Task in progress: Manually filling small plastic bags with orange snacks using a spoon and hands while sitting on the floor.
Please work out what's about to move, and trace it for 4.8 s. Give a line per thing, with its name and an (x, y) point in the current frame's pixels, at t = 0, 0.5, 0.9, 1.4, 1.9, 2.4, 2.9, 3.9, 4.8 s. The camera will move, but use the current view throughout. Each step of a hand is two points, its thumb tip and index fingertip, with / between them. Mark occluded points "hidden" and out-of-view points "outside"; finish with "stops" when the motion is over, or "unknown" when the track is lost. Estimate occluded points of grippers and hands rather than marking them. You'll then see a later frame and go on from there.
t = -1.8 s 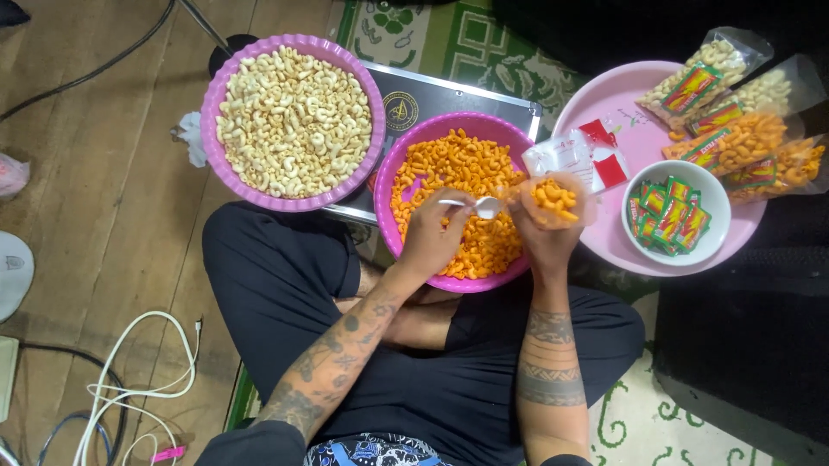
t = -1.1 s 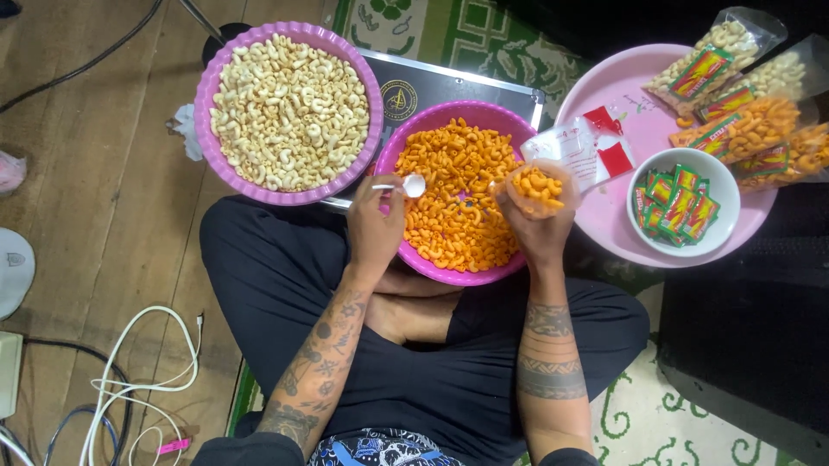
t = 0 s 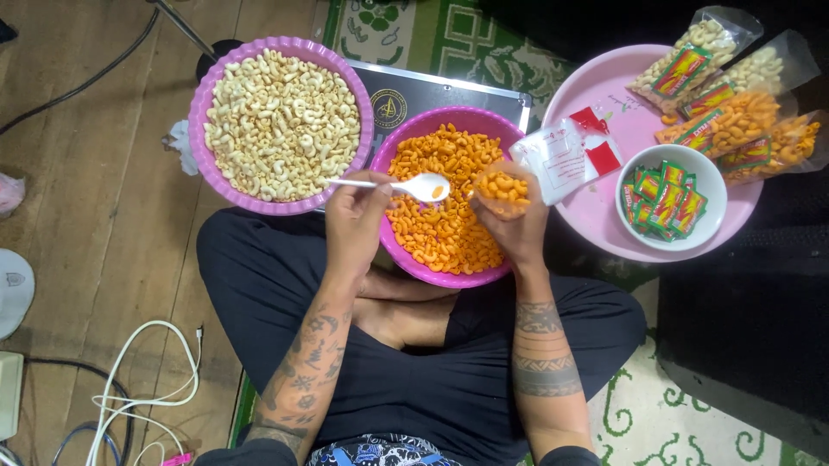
white plastic spoon: (395, 186) (466, 219) (454, 228) (459, 239) (435, 225) (411, 206) (404, 203) (446, 223) (392, 187)
small clear bag of orange snacks: (503, 192) (484, 205) (477, 206) (473, 213) (479, 203) (495, 194) (495, 194) (469, 210) (473, 212)
left hand: (388, 187)/(390, 181) (463, 213)/(491, 216) (446, 223)/(476, 226) (449, 232)/(481, 238) (435, 225)/(451, 229) (405, 212)/(411, 207) (401, 208)/(405, 202) (453, 222)/(465, 225) (409, 192)/(426, 184)
right hand: (462, 200)/(498, 167) (455, 222)/(471, 184) (450, 221)/(471, 183) (449, 222)/(470, 186) (455, 216)/(478, 178) (469, 206)/(497, 176) (467, 204)/(498, 175) (444, 229)/(465, 184) (449, 228)/(471, 185)

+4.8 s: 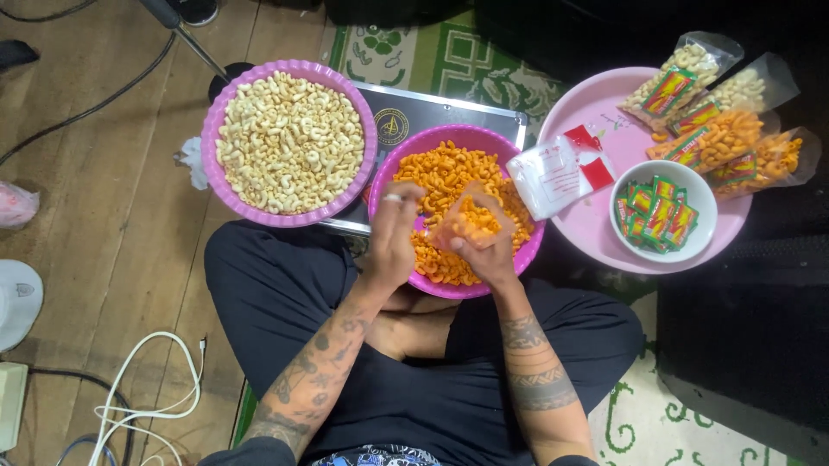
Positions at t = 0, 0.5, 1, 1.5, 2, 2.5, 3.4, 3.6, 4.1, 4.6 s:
white plastic spoon: (394, 199) (395, 209) (397, 219) hidden hidden hidden (388, 202) (381, 208) (406, 213) (383, 187)
small clear bag of orange snacks: (471, 223) (460, 229) (454, 224) (454, 221) (457, 229) (456, 215) (492, 194) (489, 193) stops
left hand: (410, 203)/(426, 196) (461, 215)/(464, 219) (457, 215)/(459, 214) (455, 211)/(461, 209) (460, 222)/(469, 219) (432, 202)/(448, 192) (383, 188)/(407, 179) (399, 198)/(403, 188) (407, 210)/(404, 203) (376, 180)/(370, 175)
right hand: (449, 238)/(469, 197) (482, 217)/(459, 207) (465, 211)/(458, 203) (467, 206)/(466, 191) (490, 221)/(466, 214) (442, 251)/(459, 206) (469, 214)/(506, 178) (466, 212)/(503, 176) (464, 214)/(500, 179) (462, 214)/(497, 177)

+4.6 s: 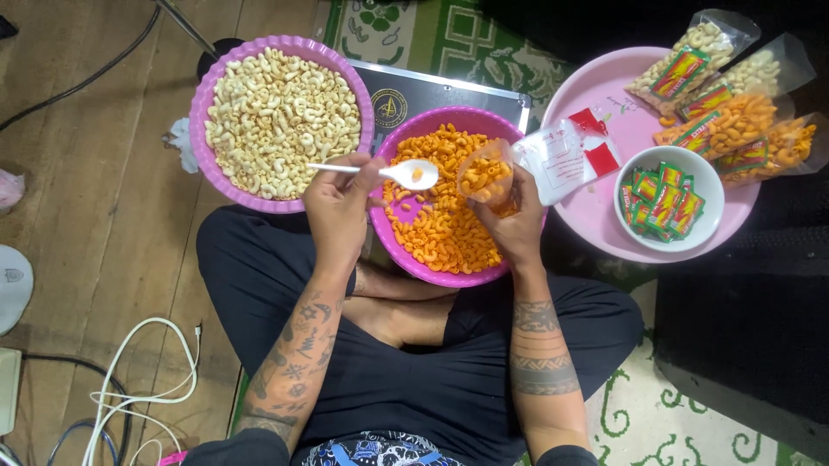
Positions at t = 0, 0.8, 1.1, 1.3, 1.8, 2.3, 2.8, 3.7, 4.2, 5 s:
white plastic spoon: (381, 171) (447, 200) (426, 198) (396, 185) (411, 202) (393, 194) (414, 201) (401, 186) (401, 168) (410, 188)
left hand: (374, 163)/(367, 157) (451, 200)/(469, 201) (431, 198)/(445, 199) (405, 185)/(407, 177) (416, 201)/(414, 199) (396, 190)/(394, 186) (418, 200)/(414, 196) (398, 177)/(395, 174) (402, 163)/(401, 164) (410, 186)/(409, 180)

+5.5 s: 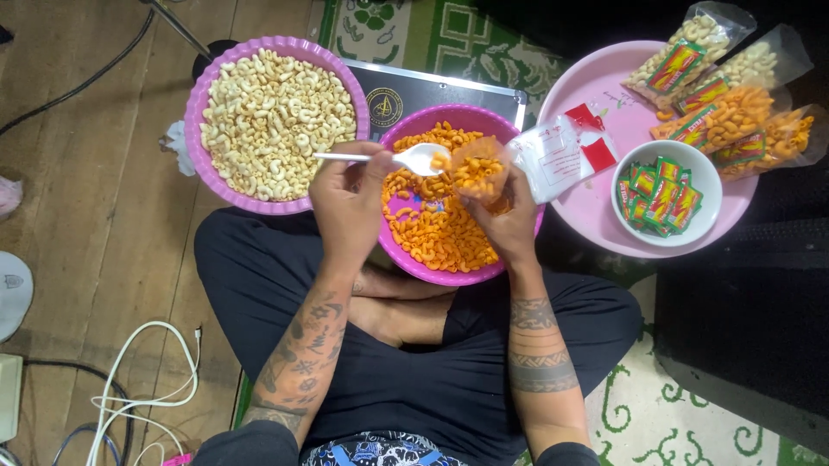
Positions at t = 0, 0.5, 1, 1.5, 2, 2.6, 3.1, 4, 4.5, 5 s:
white plastic spoon: (387, 158) (457, 192) (440, 207) (395, 176) (406, 196) (395, 192) (411, 201) (424, 164) (455, 196) (450, 199)
small clear bag of orange snacks: (478, 175) (469, 191) (461, 189) (485, 179) (483, 176) (483, 175) (482, 174) (474, 178) (479, 189) (473, 197)
left hand: (391, 152)/(386, 151) (458, 186)/(473, 184) (442, 201)/(462, 204) (398, 173)/(403, 169) (407, 194)/(407, 192) (392, 188)/(394, 184) (409, 199)/(412, 196) (432, 162)/(431, 160) (459, 190)/(479, 191) (457, 200)/(459, 193)
right hand: (458, 198)/(492, 164) (454, 213)/(474, 172) (448, 213)/(472, 171) (467, 199)/(500, 160) (465, 200)/(500, 162) (461, 197)/(498, 160) (463, 195)/(498, 159) (458, 201)/(486, 165) (456, 203)/(485, 166) (452, 213)/(486, 176)

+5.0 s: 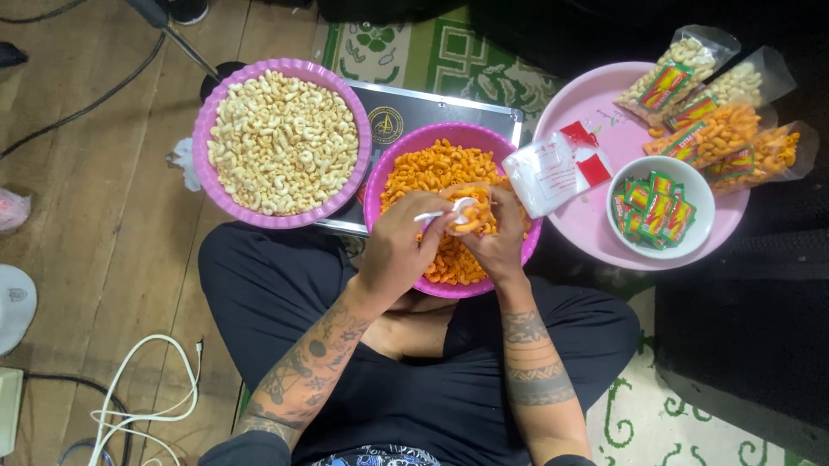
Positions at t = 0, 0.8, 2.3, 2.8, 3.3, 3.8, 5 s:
white plastic spoon: (446, 212) (408, 215) (433, 222) (447, 233) (389, 206) (414, 213) (414, 207)
small clear bag of orange snacks: (469, 211) (450, 212) (470, 213) (463, 216) (486, 197) (493, 197) (493, 194)
left hand: (452, 213)/(454, 207) (415, 212)/(422, 214) (435, 219)/(445, 221) (444, 223)/(460, 228) (400, 202)/(394, 202) (416, 214)/(408, 211) (414, 206)/(410, 203)
right hand: (449, 226)/(481, 190) (430, 226)/(458, 196) (444, 224)/(472, 192) (441, 228)/(469, 194) (461, 210)/(502, 179) stops

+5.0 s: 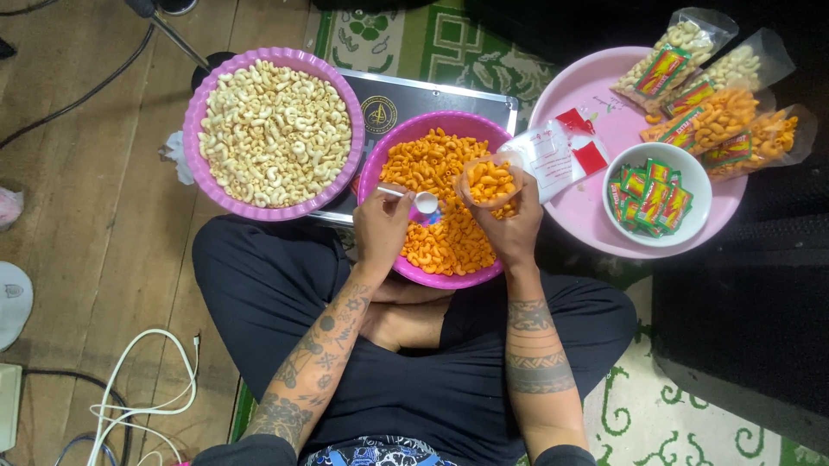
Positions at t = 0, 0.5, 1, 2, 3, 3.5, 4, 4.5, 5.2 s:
white plastic spoon: (411, 198) (421, 198) (398, 196) (395, 192) (446, 211) (451, 216) (455, 208) stops
small clear bag of orange snacks: (491, 184) (491, 185) (491, 184) (488, 183) (478, 196) (475, 202) (478, 203) (466, 207) (463, 207)
left hand: (410, 197)/(406, 194) (422, 198)/(417, 193) (400, 196)/(396, 191) (391, 189)/(388, 185) (448, 203)/(474, 205) (456, 209)/(474, 212) (463, 206)/(472, 202) (454, 210)/(465, 207) (449, 202)/(466, 202)
right hand: (461, 200)/(503, 170) (461, 201)/(504, 171) (460, 199)/(503, 170) (459, 200)/(498, 170) (455, 214)/(483, 180) (453, 214)/(488, 171) (447, 212)/(487, 180) (450, 230)/(461, 177) (435, 219)/(463, 186)

